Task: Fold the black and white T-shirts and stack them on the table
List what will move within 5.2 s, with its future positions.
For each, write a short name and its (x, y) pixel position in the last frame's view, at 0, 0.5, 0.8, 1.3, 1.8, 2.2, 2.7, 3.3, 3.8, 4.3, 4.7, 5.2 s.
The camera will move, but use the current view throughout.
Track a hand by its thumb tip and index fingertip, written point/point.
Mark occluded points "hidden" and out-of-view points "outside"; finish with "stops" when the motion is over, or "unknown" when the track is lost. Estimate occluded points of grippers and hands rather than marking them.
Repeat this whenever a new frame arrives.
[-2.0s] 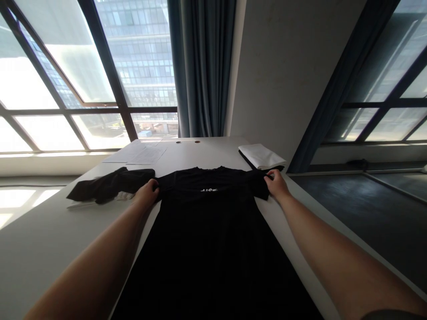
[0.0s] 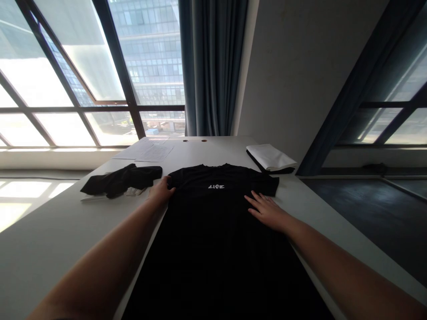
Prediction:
left hand: (174, 188)/(169, 179) (170, 178)/(171, 175) (175, 184)/(173, 169) (183, 191)/(190, 177) (195, 198)/(188, 186) (206, 209)/(205, 193) (205, 209)/(208, 195) stops

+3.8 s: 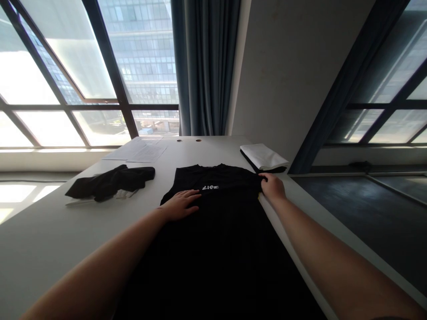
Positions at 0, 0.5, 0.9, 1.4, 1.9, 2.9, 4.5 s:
black T-shirt with white and yellow print: (213, 234) (213, 234) (212, 234) (213, 233) (213, 232) (212, 227) (208, 226)
right hand: (263, 179)/(258, 174) (229, 197)/(220, 185) (240, 187)/(230, 181) (258, 194)/(253, 193) (250, 186)/(246, 187) (220, 178)/(224, 172) (208, 169)/(213, 166)

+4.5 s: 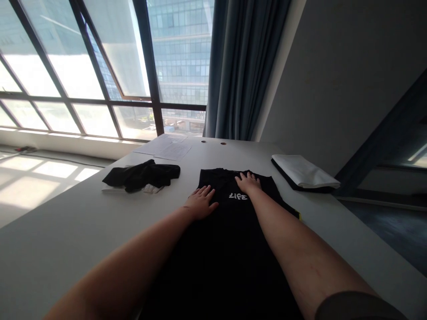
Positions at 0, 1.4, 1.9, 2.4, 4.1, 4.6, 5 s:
black T-shirt with white and yellow print: (232, 240) (234, 237) (231, 236) (250, 243) (253, 255) (239, 257) (242, 255)
right hand: (237, 176)/(242, 173) (193, 177)/(200, 169) (206, 167)/(201, 168) (231, 179)/(231, 176) (263, 168)/(257, 163) (237, 192)/(234, 184) (246, 198)/(238, 189)

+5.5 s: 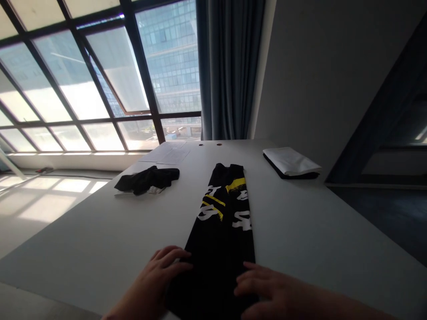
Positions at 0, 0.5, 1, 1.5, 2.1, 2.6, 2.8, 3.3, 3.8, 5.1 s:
black T-shirt with white and yellow print: (222, 231) (226, 235) (239, 232) (235, 224) (234, 224) (234, 233) stops
left hand: (172, 286)/(194, 271) (180, 295)/(209, 276) (216, 272)/(220, 274) (211, 229)/(213, 227) (215, 228)/(223, 217) (214, 219)/(220, 211) (219, 188)/(220, 182) (215, 172)/(215, 170) (224, 177)/(223, 173) (212, 200)/(213, 204)
right hand: outside/(242, 319) outside (275, 258)/(268, 259) (264, 245)/(263, 245) (258, 242)/(247, 224) (254, 246)/(248, 233) (247, 208)/(243, 201) (238, 176)/(239, 173) (229, 182)/(228, 175) (254, 206)/(248, 209)

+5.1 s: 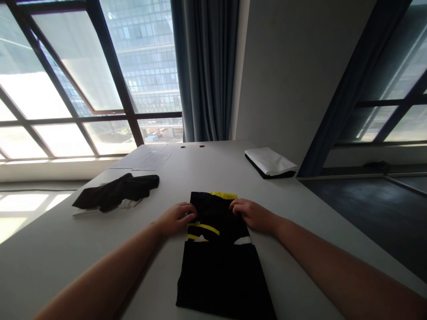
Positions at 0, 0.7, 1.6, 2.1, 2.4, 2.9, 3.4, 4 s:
left hand: (196, 212)/(197, 215) (202, 210)/(203, 196) (200, 248)/(209, 226) (194, 312)/(223, 289) (198, 298)/(218, 273) (187, 263)/(192, 251) (192, 242)/(196, 232) (199, 315)/(194, 293)
right hand: (241, 214)/(236, 217) (236, 199)/(234, 189) (238, 243)/(228, 218) (263, 311)/(224, 291) (264, 288)/(233, 277) (245, 258)/(235, 241) (250, 247)/(248, 240) (251, 310)/(248, 307)

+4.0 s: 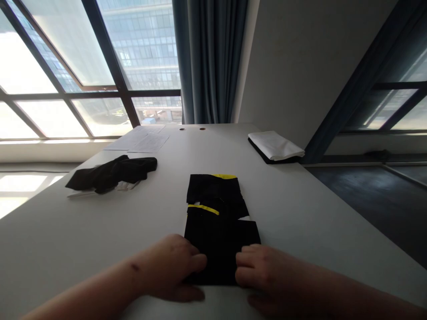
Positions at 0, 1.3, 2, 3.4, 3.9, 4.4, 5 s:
black T-shirt with white and yellow print: (219, 229) (222, 231) (227, 257) (227, 280) (217, 280) (217, 278) (267, 249)
left hand: (198, 293)/(194, 274) (180, 237)/(186, 233) (196, 234)/(205, 224) (212, 251)/(209, 244) (205, 232)/(202, 237) (205, 234)/(206, 233) (196, 242)/(203, 240)
right hand: (251, 290)/(249, 288) (266, 223)/(268, 235) (247, 223)/(238, 209) (235, 240)/(232, 227) (239, 269)/(223, 256) (235, 267)/(218, 251) (268, 218)/(258, 215)

